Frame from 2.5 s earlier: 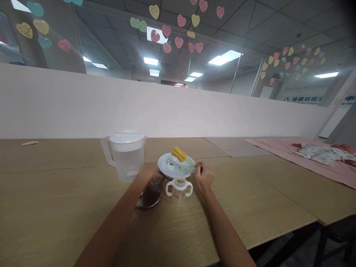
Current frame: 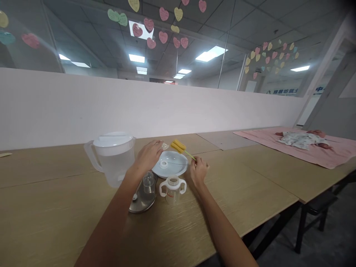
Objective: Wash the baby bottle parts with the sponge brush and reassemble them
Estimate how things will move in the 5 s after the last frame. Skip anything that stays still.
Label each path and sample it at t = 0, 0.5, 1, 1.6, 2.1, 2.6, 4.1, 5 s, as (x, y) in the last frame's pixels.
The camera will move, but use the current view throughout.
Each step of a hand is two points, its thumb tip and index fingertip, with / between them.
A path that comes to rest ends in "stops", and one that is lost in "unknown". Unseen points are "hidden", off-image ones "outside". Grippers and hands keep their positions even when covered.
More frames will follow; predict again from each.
yellow sponge brush with green handle: (182, 149) (178, 153) (181, 153) (184, 153) (184, 151) (182, 154) (177, 153) (177, 155)
left hand: (162, 149)/(164, 143) (162, 142)/(165, 140) (165, 141)/(163, 138) (169, 144)/(167, 141) (170, 146)/(171, 143) (168, 147)/(170, 147) (161, 148)/(165, 140) (167, 148)/(168, 135)
right hand: (195, 160)/(192, 159) (190, 162)/(187, 162) (190, 161)/(188, 163) (193, 162)/(190, 163) (193, 163)/(189, 164) (194, 166)/(191, 166) (188, 162)/(185, 165) (188, 163)/(186, 166)

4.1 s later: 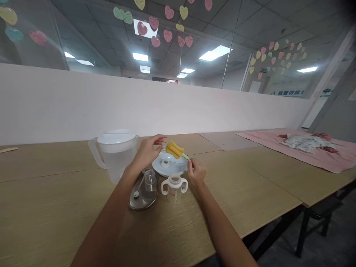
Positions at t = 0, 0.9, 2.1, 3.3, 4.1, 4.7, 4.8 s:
clear silicone nipple: (165, 145) (166, 148) stops
left hand: (163, 146)/(168, 138) (169, 146)/(171, 134) (172, 145)/(175, 142) (172, 143)/(172, 141) (173, 146)/(172, 141) (172, 146)/(174, 143) (170, 145)/(173, 142)

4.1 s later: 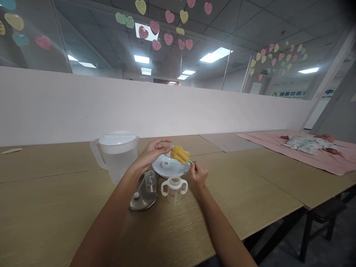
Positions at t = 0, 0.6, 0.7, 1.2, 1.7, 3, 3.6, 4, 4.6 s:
yellow sponge brush with green handle: (183, 156) (184, 156) (183, 156) (180, 153) (180, 152) (176, 170) (175, 165) (177, 169) (175, 165)
clear silicone nipple: (168, 153) (168, 153) (167, 152) (151, 174) (148, 190) stops
left hand: (173, 148)/(172, 142) (172, 147)/(174, 144) (170, 147)/(173, 144) (153, 171)/(159, 166) (151, 185)/(152, 181) (154, 175)/(157, 171) (157, 173)/(159, 166) unknown

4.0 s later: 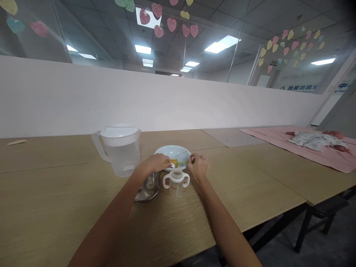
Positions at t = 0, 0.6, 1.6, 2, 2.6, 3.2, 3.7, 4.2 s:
yellow sponge brush with green handle: (178, 163) (177, 159) (179, 154) (179, 154) (179, 156) (185, 150) (186, 150) (188, 152)
white screw ring: (167, 161) (167, 165) (163, 149) (167, 144) (166, 145) (170, 144) (171, 143) (172, 147)
right hand: (192, 158)/(191, 158) (196, 158)/(195, 159) (198, 156)/(198, 157) (198, 157)/(198, 158) (198, 157)/(197, 158) (202, 155)/(200, 156) stops

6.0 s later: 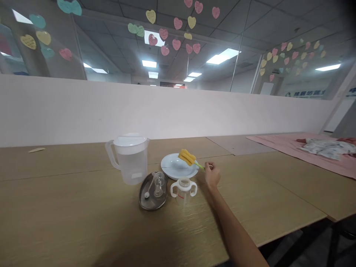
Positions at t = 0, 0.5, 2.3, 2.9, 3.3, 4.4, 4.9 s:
yellow sponge brush with green handle: (191, 159) (191, 162) (185, 167) (195, 157) (193, 158) (194, 155) (190, 161)
white screw ring: hidden (190, 215) (158, 194) hidden hidden (160, 191) (160, 191)
baby bottle with white handles: (184, 191) (184, 191) (184, 191) (184, 191) (186, 189) (174, 149) (170, 157)

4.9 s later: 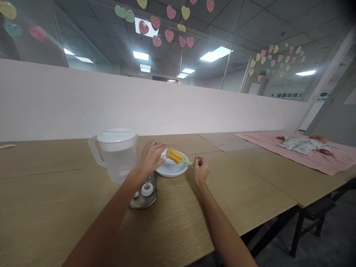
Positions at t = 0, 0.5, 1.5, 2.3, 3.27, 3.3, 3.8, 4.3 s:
yellow sponge brush with green handle: (180, 158) (178, 161) (191, 163) stops
baby bottle with white handles: (159, 154) (164, 159) (177, 158) (177, 179) (178, 182) stops
thin wire straw brush: (164, 164) (164, 164) (164, 164) (164, 164) (164, 164) (164, 164) (168, 164) (172, 152)
left hand: (164, 158)/(169, 148) (168, 163)/(174, 155) (187, 164)/(179, 144) (184, 184)/(183, 167) (161, 163)/(160, 161) (158, 163)/(157, 164) (153, 165)/(154, 169) (163, 150)/(164, 152)
right hand: (197, 157)/(195, 160) (197, 158)/(196, 159) (198, 168)/(198, 167) (197, 171)/(196, 170) (197, 170)/(196, 171) (197, 170)/(197, 171) (197, 170)/(196, 171) (199, 158)/(195, 161)

